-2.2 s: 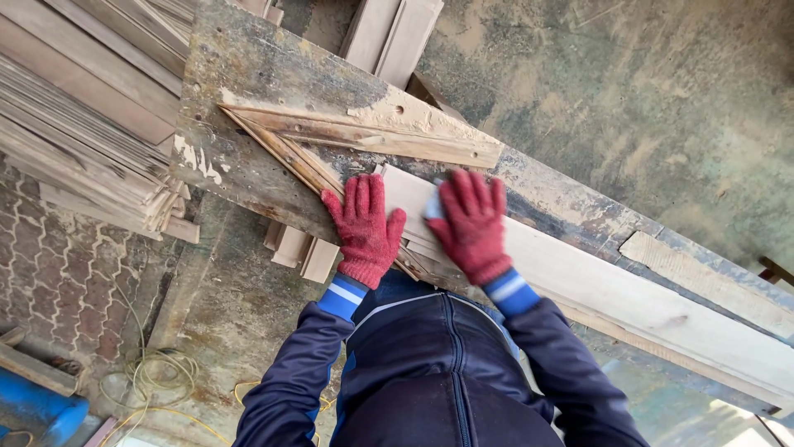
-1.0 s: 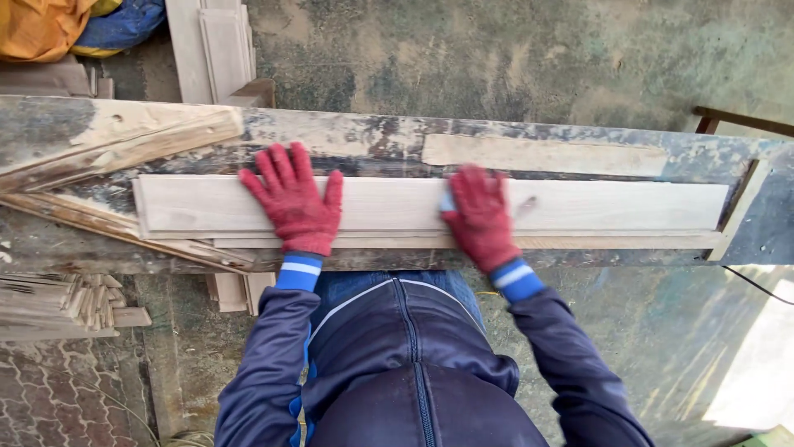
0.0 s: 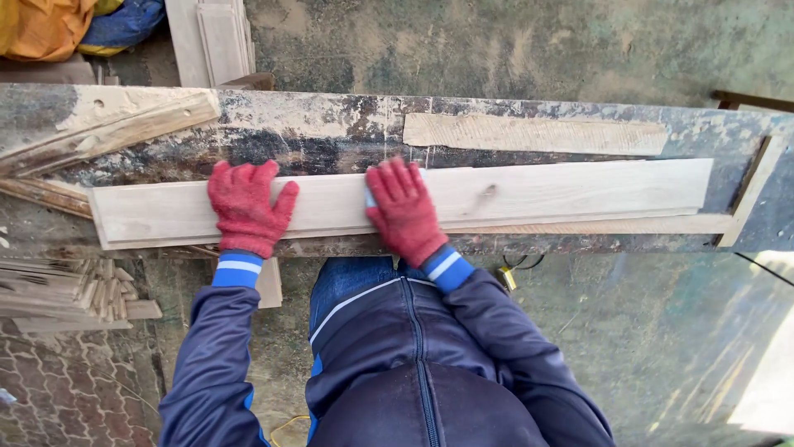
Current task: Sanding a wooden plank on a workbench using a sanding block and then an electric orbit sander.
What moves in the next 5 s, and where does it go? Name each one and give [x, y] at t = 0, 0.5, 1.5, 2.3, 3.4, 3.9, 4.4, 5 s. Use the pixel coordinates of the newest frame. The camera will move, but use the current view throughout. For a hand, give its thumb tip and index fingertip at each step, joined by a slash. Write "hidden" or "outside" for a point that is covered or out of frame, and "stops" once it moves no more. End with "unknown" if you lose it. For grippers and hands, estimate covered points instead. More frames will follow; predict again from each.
long pale wooden plank with a knot: [403, 202] [401, 205] [395, 207] [395, 202] [377, 210] [364, 209] [384, 197] [388, 206]
small light blue sanding block: [376, 194] [450, 190] [556, 191] [427, 209] [348, 221] [400, 218] [500, 209] [543, 219]
left hand: [299, 186]/[277, 165] [314, 182]/[291, 148] [333, 178]/[298, 144] [337, 170]/[292, 138] [271, 185]/[238, 150] [268, 181]/[245, 149] [274, 181]/[251, 147] [425, 163]/[394, 131]
right hand: [376, 211]/[375, 173] [440, 201]/[449, 167] [535, 205]/[547, 176] [417, 231]/[414, 202] [340, 234]/[337, 196] [386, 231]/[392, 194] [488, 226]/[497, 187] [526, 232]/[541, 193]

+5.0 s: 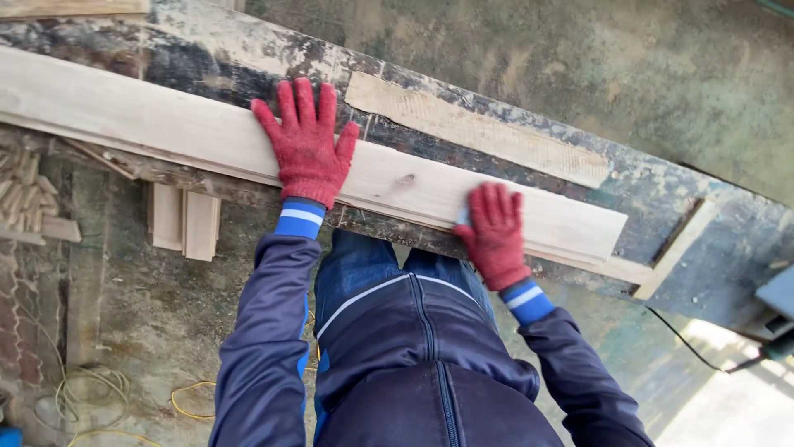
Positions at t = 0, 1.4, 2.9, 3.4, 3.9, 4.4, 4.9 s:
small light blue sanding block: [469, 215] [522, 220] [537, 223] [544, 217] [610, 202] [606, 205] [579, 237]
left hand: [355, 125]/[328, 82] [360, 128]/[332, 88] [456, 153]/[424, 106] [452, 157]/[422, 112] stops
right hand: [451, 225]/[471, 188] [499, 237]/[517, 198] [523, 238]/[533, 200] [526, 228]/[544, 193] [586, 207]/[611, 179] [579, 206]/[604, 182] [559, 246]/[570, 213]

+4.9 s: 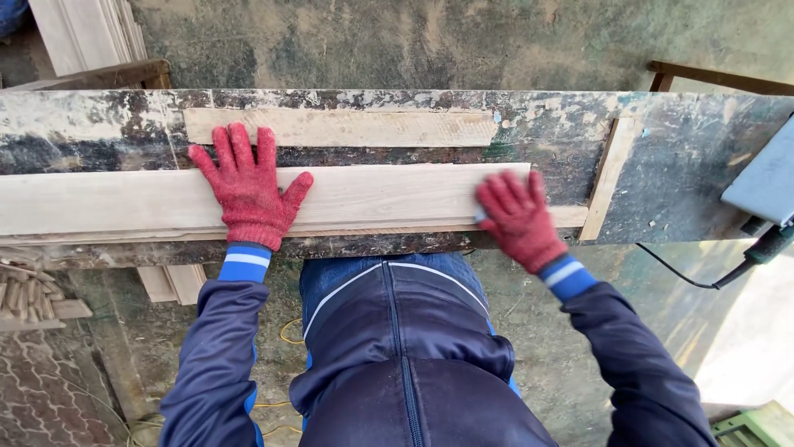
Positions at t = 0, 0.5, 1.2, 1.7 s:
long pale wooden plank with a knot: [167, 204] [176, 202] [201, 192] [170, 197]
small light blue sanding block: [486, 212] [439, 216] [312, 227] [58, 233]
left hand: [316, 171]/[267, 129] [310, 172]/[263, 130] outside outside
right hand: [469, 226]/[473, 189] [423, 231]/[423, 191] [312, 238]/[299, 199] [61, 242]/[33, 205]

